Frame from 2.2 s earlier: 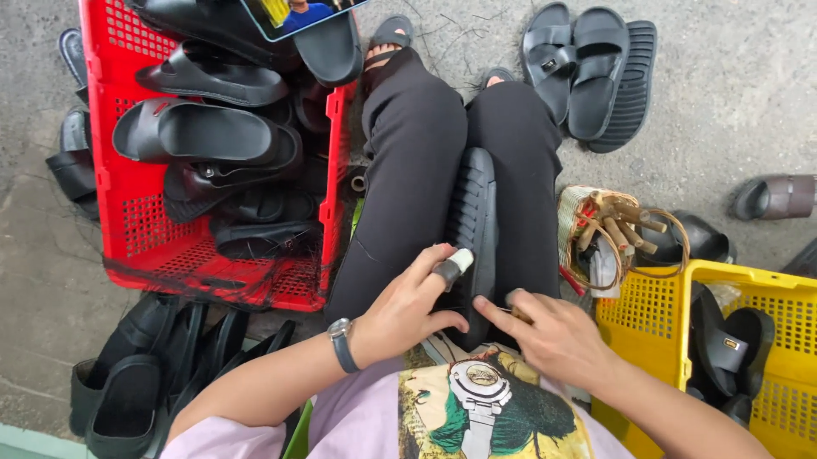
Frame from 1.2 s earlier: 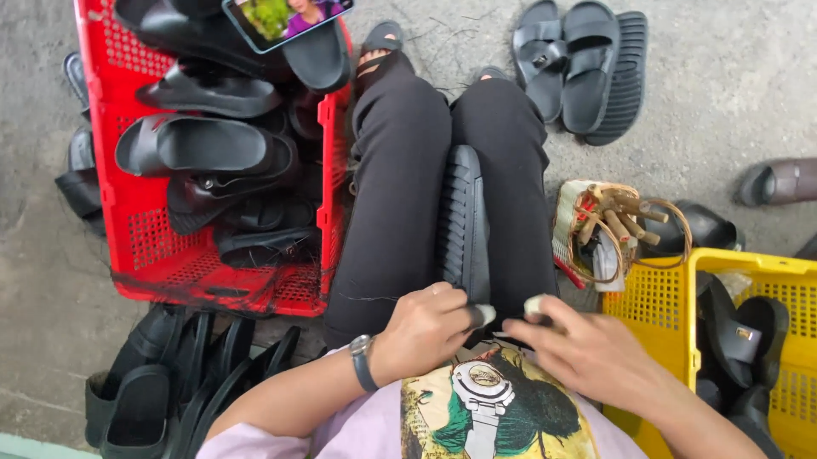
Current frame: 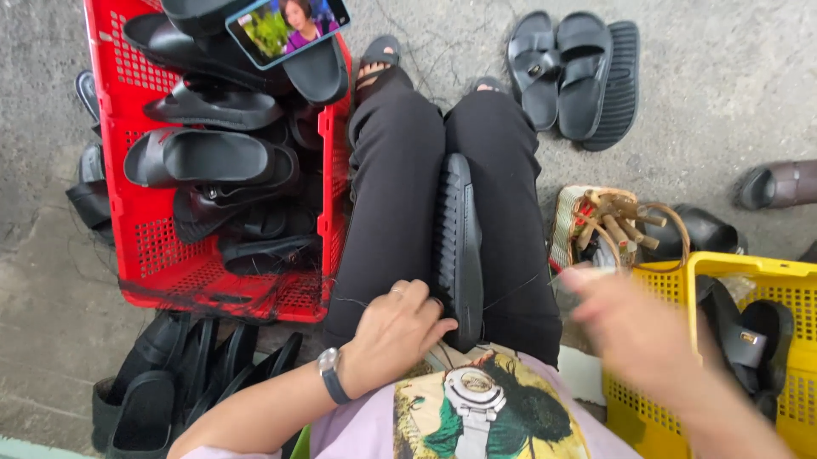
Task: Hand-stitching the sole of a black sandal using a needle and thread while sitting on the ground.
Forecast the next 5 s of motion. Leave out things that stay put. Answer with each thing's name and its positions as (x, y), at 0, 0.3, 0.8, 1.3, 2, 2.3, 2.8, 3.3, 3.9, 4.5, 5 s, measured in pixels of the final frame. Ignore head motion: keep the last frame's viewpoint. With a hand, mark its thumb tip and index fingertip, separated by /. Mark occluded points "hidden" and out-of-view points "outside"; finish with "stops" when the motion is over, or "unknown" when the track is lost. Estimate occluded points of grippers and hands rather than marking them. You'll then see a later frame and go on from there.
wooden-handled stitching awl: (528, 346) (530, 348) (515, 307) (497, 308) (497, 313) (491, 307) (555, 306) (543, 307) (528, 308) (527, 307) (519, 312)
black sandal with ribbed sole: (460, 249) (455, 248) (459, 249) (454, 251) (451, 252) (447, 254) (439, 257) (459, 246) (472, 248) stops
black sewing thread: (511, 293) (482, 291) (424, 288) hidden hidden hidden (360, 300) (508, 296) (375, 286) stops
left hand: (451, 322)/(432, 317) (439, 301)/(464, 301) (390, 252)/(393, 225) (452, 329)/(445, 264) (451, 330)/(444, 262) (438, 344)/(435, 328) (460, 324)/(455, 313) (462, 326)/(450, 327) (473, 329)/(432, 342) (469, 322)/(449, 333) (472, 324)/(455, 329)
right hand: (598, 314)/(571, 278) (515, 354)/(497, 342) (511, 321)/(479, 294) (484, 321)/(472, 295) (498, 326)/(468, 299) (486, 322)/(479, 291) (555, 332)/(524, 309) (671, 260)/(663, 253) (513, 321)/(512, 291) (532, 315)/(524, 303) (517, 323)/(501, 300)

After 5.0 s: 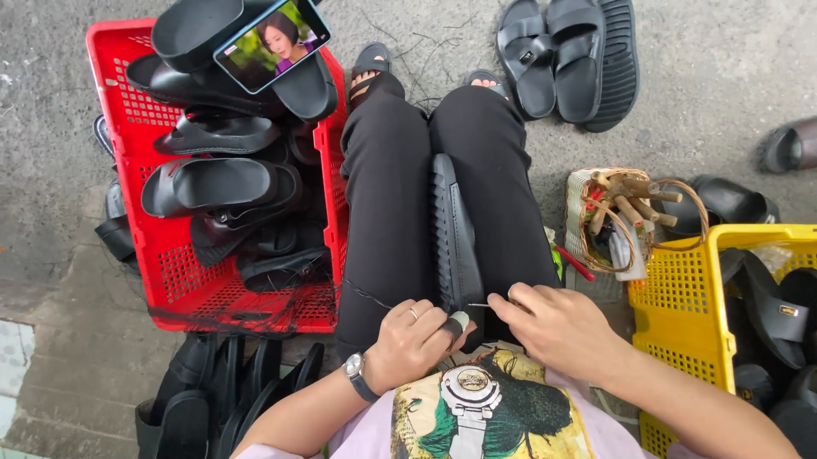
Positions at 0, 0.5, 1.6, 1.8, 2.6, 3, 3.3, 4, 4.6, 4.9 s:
wooden-handled stitching awl: (517, 306) hidden (508, 296) (498, 295) (487, 295) (484, 294) (554, 295) (559, 297) (604, 279) (596, 310)
black sewing thread: (370, 296) (512, 287) (356, 241) (359, 248) (328, 324) (336, 309) (359, 298) (488, 286) (503, 291) (500, 299)
left hand: (468, 322)/(450, 328) (453, 333)/(424, 309) (436, 308)/(424, 256) (443, 313)/(428, 257) (427, 332)/(420, 326) (438, 311)/(427, 281) (456, 311)/(459, 294) (463, 327)/(428, 287) (460, 322)/(424, 292) (444, 304)/(439, 318)
right hand: (516, 317)/(497, 296) (710, 215)/(704, 213) (505, 304)/(469, 281) (497, 305)/(464, 278) (486, 309)/(480, 287) (483, 308)/(469, 286) (557, 313)/(519, 286) (581, 312)/(555, 278) (657, 288)/(650, 272) (656, 292)/(642, 245)

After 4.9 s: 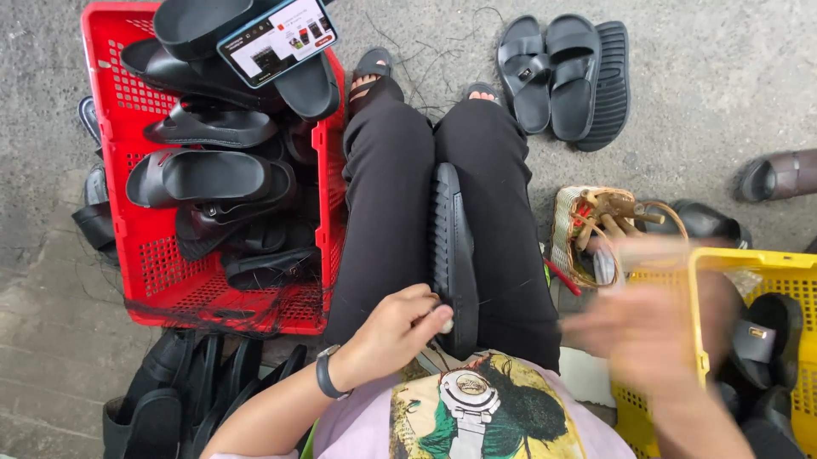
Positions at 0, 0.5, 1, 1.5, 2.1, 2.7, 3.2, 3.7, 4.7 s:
wooden-handled stitching awl: (594, 326) (517, 336) (510, 302) (487, 301) (531, 304) (764, 206) (532, 335) (515, 302) (511, 302)
black sewing thread: (500, 311) (432, 282) (361, 253) (356, 252) (425, 268) (497, 286) (461, 278) (416, 268) (362, 252)
left hand: (445, 313)/(438, 326) (427, 202)/(450, 214) (441, 319)/(431, 261) (445, 320)/(428, 281) (443, 310)/(436, 288) (457, 328)/(439, 327) (432, 279)/(453, 291) (351, 180)/(353, 155) (445, 315)/(434, 261)
right hand: (654, 313)/(642, 266) (494, 329)/(478, 316) (500, 308)/(468, 284) (474, 310)/(470, 290) (530, 312)/(489, 283) (731, 232)/(725, 223) (507, 334)/(493, 326) (506, 310)/(477, 285) (503, 313)/(468, 281)

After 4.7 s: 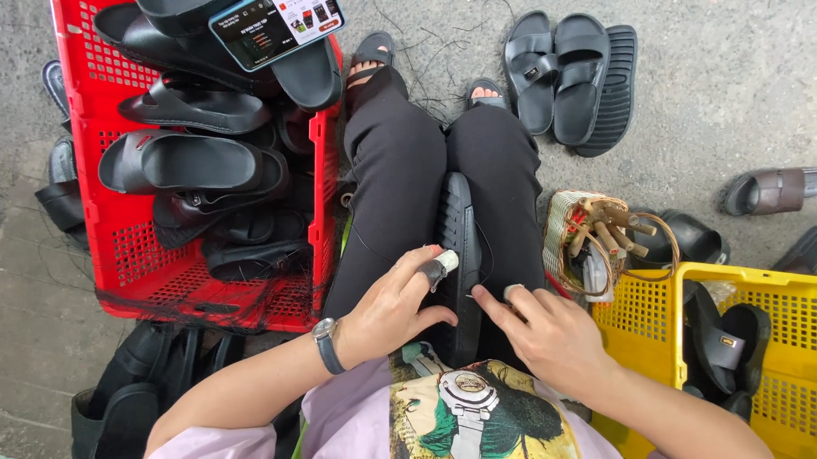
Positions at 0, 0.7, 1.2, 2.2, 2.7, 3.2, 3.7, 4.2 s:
wooden-handled stitching awl: (513, 306) (537, 311) (537, 311) (503, 288) (523, 297) (501, 290) (497, 290) (494, 286)
black sandal with ribbed sole: (462, 266) (453, 290) (428, 247) (452, 268) (456, 265) (450, 267) (454, 260) (443, 260)
black sewing thread: (370, 251) hidden hidden (359, 249) (360, 248) (359, 244) (346, 287) hidden
left hand: (454, 319)/(446, 264) (456, 336)/(453, 275) (437, 325)/(435, 280) (452, 316)/(437, 275) (449, 318)/(430, 279) (445, 314)/(425, 281) (437, 308)/(428, 280) (416, 300)/(417, 265)
right hand: (511, 319)/(479, 286) (448, 144)/(420, 104) (342, 68)/(296, 54) (488, 317)/(479, 286) (507, 317)/(469, 286) (482, 311)/(476, 281) (477, 307)/(469, 283) (477, 299)/(475, 271)

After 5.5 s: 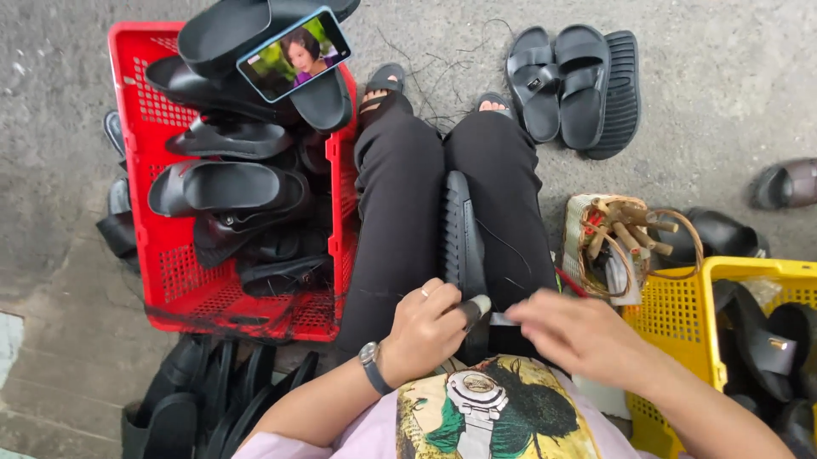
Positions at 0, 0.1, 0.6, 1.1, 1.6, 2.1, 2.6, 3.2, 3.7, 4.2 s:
wooden-handled stitching awl: (526, 320) (538, 289) (517, 316) (512, 306) (511, 300) (513, 290) (496, 301) (525, 313) stops
black sewing thread: (507, 252) (502, 249) (376, 297) (401, 273) (429, 246) (430, 267) (431, 286) (421, 284) stops
smartphone in blue case: (294, 55) (294, 55) (294, 55) (294, 55) (294, 55) (294, 55) (294, 55) (314, 65) stops
black wide-strap slide sandal: (255, 28) (255, 28) (255, 28) (255, 28) (255, 28) (255, 28) (255, 28) (277, 22) stops
left hand: (463, 315)/(476, 309) (471, 314)/(464, 318) (469, 324)/(459, 324) (447, 311)/(441, 316) (388, 175)/(397, 188) (450, 307)/(438, 256) (420, 273)/(383, 254) (314, 115)/(288, 61) (306, 102)/(287, 36) (300, 98)/(293, 51)
right hand: (534, 335)/(512, 317) (537, 301)/(532, 283) (527, 313)/(524, 306) (505, 332)/(495, 277) (499, 308)/(488, 287) (508, 299)/(471, 272) (487, 320)/(483, 293) (510, 240)/(502, 233) (502, 240)/(496, 230) (502, 239)/(496, 229)

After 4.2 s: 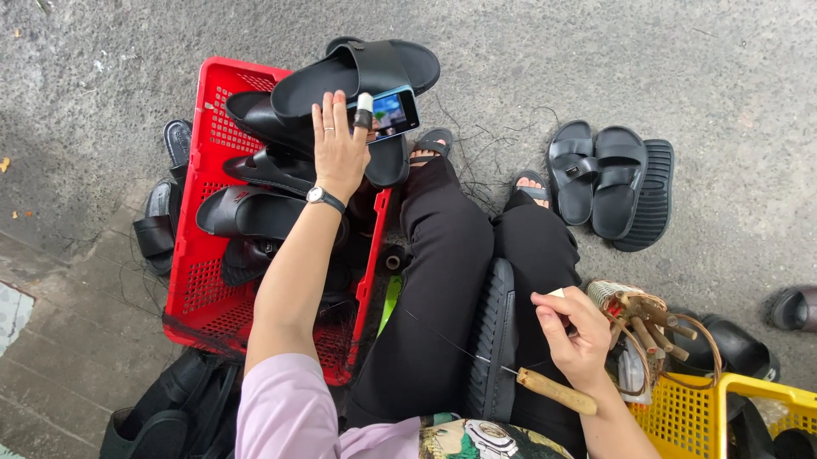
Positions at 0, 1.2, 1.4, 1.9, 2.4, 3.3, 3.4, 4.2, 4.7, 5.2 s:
wooden-handled stitching awl: (553, 389) (553, 389) (553, 389) (553, 389) (553, 389) hidden hidden (540, 381) (526, 362) (554, 383)
black sandal with ribbed sole: (494, 342) (494, 342) (494, 342) (494, 342) (494, 342) (494, 342) (494, 342) (500, 371) (495, 336) (498, 335)
black sewing thread: (447, 340) (447, 340) (447, 340) (447, 340) (447, 340) hidden hidden (423, 321) (407, 339) (392, 355)
black wide-strap slide sandal: (355, 78) (355, 78) (355, 78) (356, 79) (353, 87) (341, 120) stops
left hand: (357, 142)/(361, 103) (362, 149)/(364, 117) (362, 148)/(364, 116) (372, 156)/(364, 100) (379, 108)/(357, 85) outside/(574, 407) outside/(585, 433) (491, 407)/(490, 378) (469, 381)/(479, 366) (485, 374)/(480, 355)
right hand: (537, 310)/(533, 300) (538, 308)/(534, 298) (537, 307)/(534, 297) (539, 306)/(533, 295) (538, 309)/(532, 300) (556, 410)/(566, 413) (571, 423)/(579, 427) (533, 426)/(533, 407) (516, 368)/(520, 355) (548, 395)/(516, 358)

